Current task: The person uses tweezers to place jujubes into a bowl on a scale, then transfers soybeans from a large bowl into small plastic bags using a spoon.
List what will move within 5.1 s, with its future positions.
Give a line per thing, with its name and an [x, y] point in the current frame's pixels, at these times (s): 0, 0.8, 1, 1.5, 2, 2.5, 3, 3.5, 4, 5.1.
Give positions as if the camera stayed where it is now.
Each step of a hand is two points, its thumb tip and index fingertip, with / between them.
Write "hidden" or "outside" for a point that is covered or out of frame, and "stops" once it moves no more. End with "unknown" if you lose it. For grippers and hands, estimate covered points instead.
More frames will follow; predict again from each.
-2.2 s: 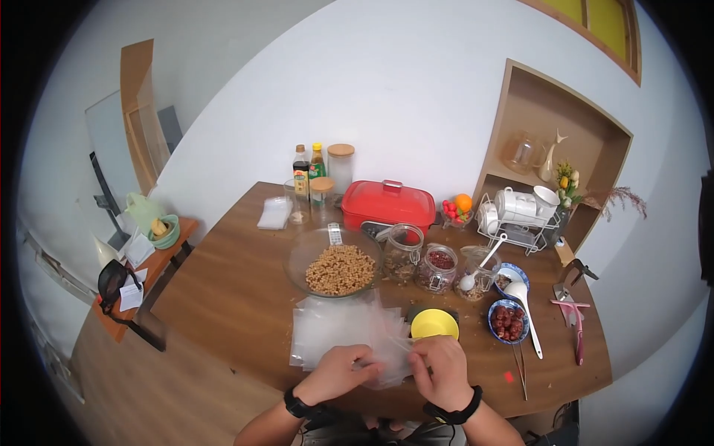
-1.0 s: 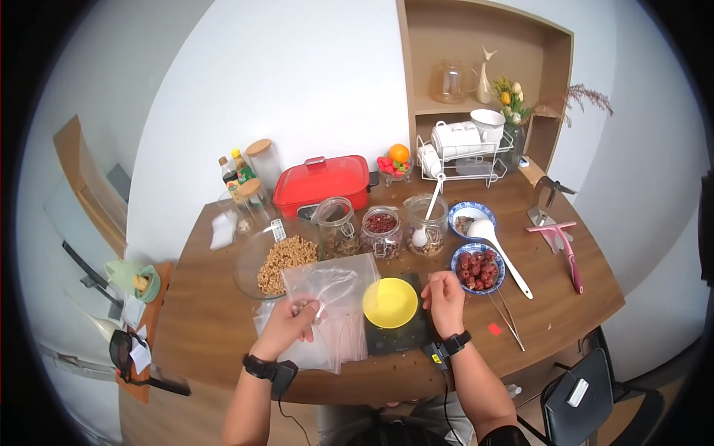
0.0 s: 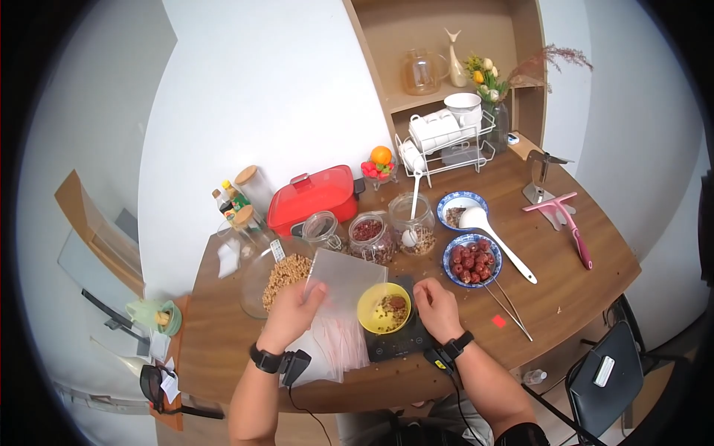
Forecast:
clear plastic zip bag: [347, 283] [349, 294] [364, 299] [301, 335] [306, 338] stops
left hand: [325, 287]/[327, 295] [319, 313]/[324, 311] [322, 316]/[321, 311] [272, 346]/[275, 346] [332, 340]/[315, 319] unknown
right hand: [419, 288]/[419, 290] [417, 290]/[418, 293] [417, 290]/[417, 294] [412, 292]/[412, 298] [416, 290]/[415, 296] [415, 295]/[415, 297] [411, 299]/[412, 299] [411, 298]/[412, 299] [424, 294]/[422, 296] [520, 325]/[526, 321]

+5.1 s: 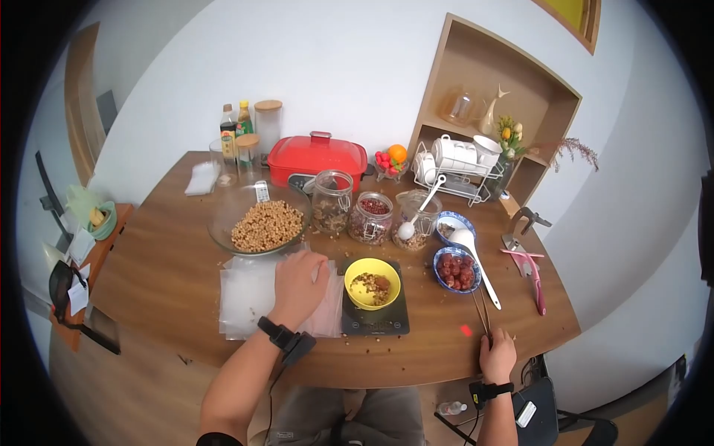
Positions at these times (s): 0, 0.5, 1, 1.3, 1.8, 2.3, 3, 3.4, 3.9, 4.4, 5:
metal tweezers: [483, 316] [494, 324] [411, 291] [393, 279] [400, 273] [405, 266] [294, 236] [302, 241] [339, 229] [476, 295] [474, 300]
dried red jujube: [383, 283] [383, 283] [383, 283] [383, 283] [390, 269] [394, 261] [287, 234] [283, 239] stops
left hand: [323, 267]/[322, 263] [314, 252]/[314, 247] [318, 261]/[319, 257] [318, 263]/[319, 259] stops
right hand: [486, 338]/[491, 335] [488, 341]/[489, 343] [421, 311]/[426, 298] [411, 293]/[422, 291] [420, 289]/[429, 287] [420, 282]/[425, 286] [310, 246]/[320, 245] [318, 255]/[327, 251] [365, 255]/[372, 249] [482, 316]/[487, 314] [478, 319]/[485, 316]

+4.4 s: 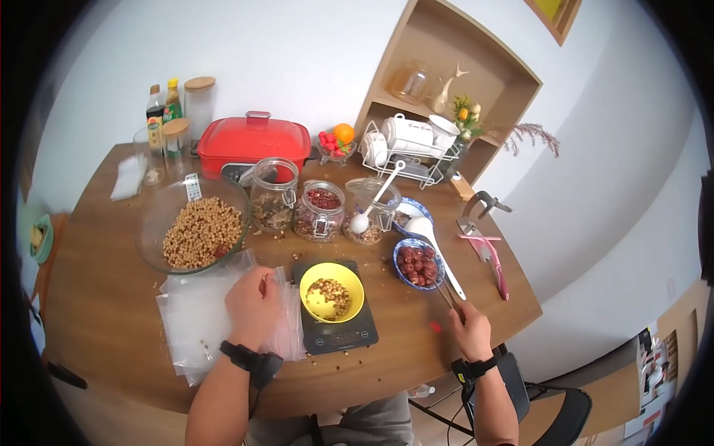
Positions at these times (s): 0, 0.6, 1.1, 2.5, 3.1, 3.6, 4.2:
metal tweezers: [445, 292] [443, 297] [440, 296] [449, 314] stops
right hand: [452, 312]/[457, 309] [448, 315]/[454, 311] [448, 310]/[453, 301] [375, 300]/[371, 305] stops

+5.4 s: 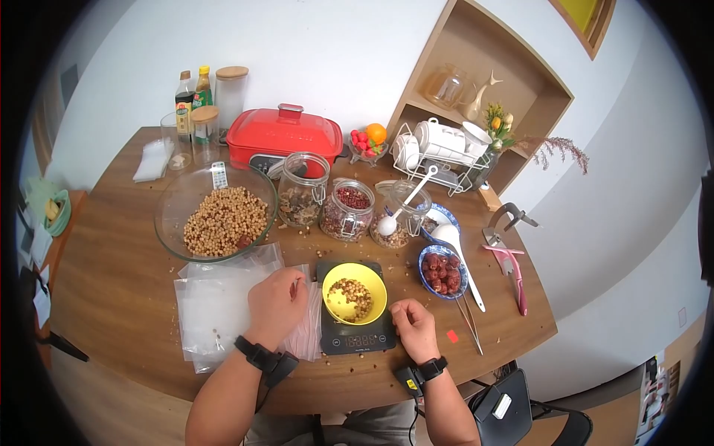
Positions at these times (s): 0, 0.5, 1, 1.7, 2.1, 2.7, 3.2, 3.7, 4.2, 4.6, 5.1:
right hand: [393, 307]/[391, 309] [394, 306]/[391, 310] [393, 307]/[391, 310] [394, 307]/[391, 310] [394, 307]/[391, 310] [394, 307]/[391, 310] [394, 307]/[391, 310] [394, 306]/[392, 310] [396, 310]/[391, 309] [396, 310]/[390, 309] [414, 312]/[408, 310]

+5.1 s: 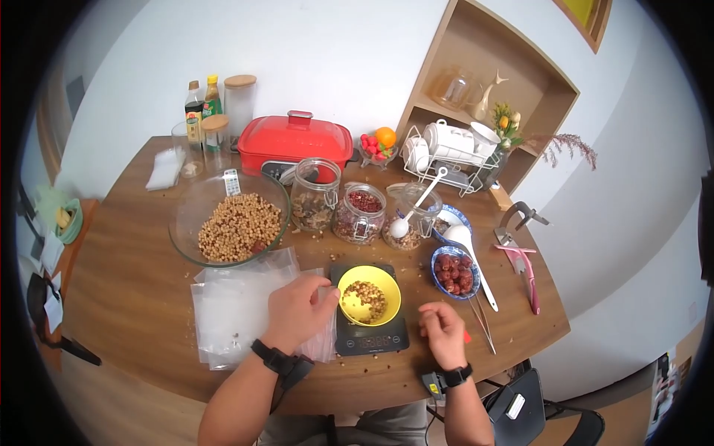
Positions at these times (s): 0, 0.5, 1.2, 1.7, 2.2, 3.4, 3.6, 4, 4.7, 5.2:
metal tweezers: [483, 324] [478, 315] [477, 287] [275, 234] [270, 238] [481, 286] [480, 289] [485, 274] [437, 272] [439, 276]
dried red jujube: [259, 245] [259, 245] [259, 245] [259, 245] [259, 243] [466, 268] hidden hidden hidden hidden
left hand: [336, 294]/[327, 287] [335, 292]/[330, 288] [330, 293]/[324, 289] [330, 292]/[320, 294] [331, 292]/[321, 294] [335, 295]/[327, 285] [335, 294]/[327, 281] [332, 288]/[326, 279] [345, 287]/[339, 287] [335, 274]/[325, 274]
right hand: [427, 312]/[421, 311] [477, 329]/[493, 313] [472, 302]/[476, 289] [298, 244]/[309, 234] [283, 242]/[299, 234] [488, 303]/[492, 302] [489, 305]/[493, 301] [486, 292]/[492, 290] [440, 292]/[439, 293] [440, 293]/[438, 294]

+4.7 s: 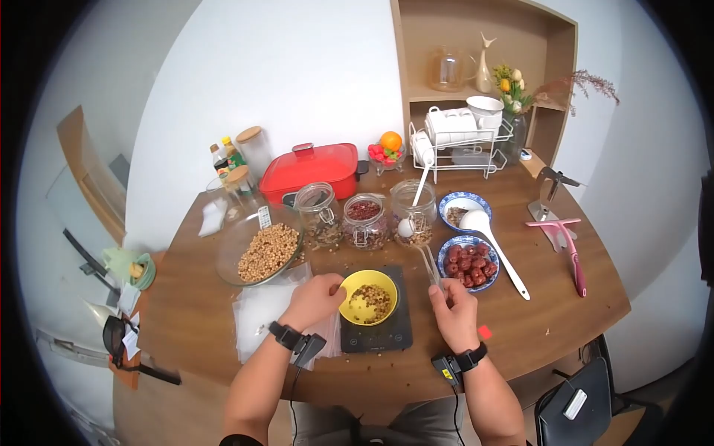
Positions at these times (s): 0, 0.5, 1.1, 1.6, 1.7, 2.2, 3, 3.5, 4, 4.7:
metal tweezers: [431, 266] [432, 271] [432, 268] [437, 264] [435, 265] [431, 268] [420, 275] [492, 292] [492, 301] [488, 298]
small yellow bowl: [367, 298] [356, 291] [259, 263] [248, 233] [246, 230] [257, 248] [366, 289] stops
portion of mixed beans: [371, 300] [358, 299] [270, 275] hidden hidden hidden hidden hidden hidden hidden
left hand: [342, 290]/[341, 292] [330, 280]/[323, 281] [245, 266]/[245, 266] [236, 246]/[234, 229] [235, 242]/[232, 225] [240, 250]/[244, 251] [308, 299]/[302, 284] [257, 353]/[237, 336] [263, 355]/[243, 336] [265, 357]/[243, 338]
right hand: [433, 287]/[437, 288] [432, 289]/[435, 290] [432, 291]/[433, 293] [437, 288]/[438, 292] [437, 288]/[438, 292] [433, 288]/[435, 290] [423, 296]/[428, 295] [496, 310]/[505, 303] [492, 315]/[501, 311] [489, 312]/[499, 306]

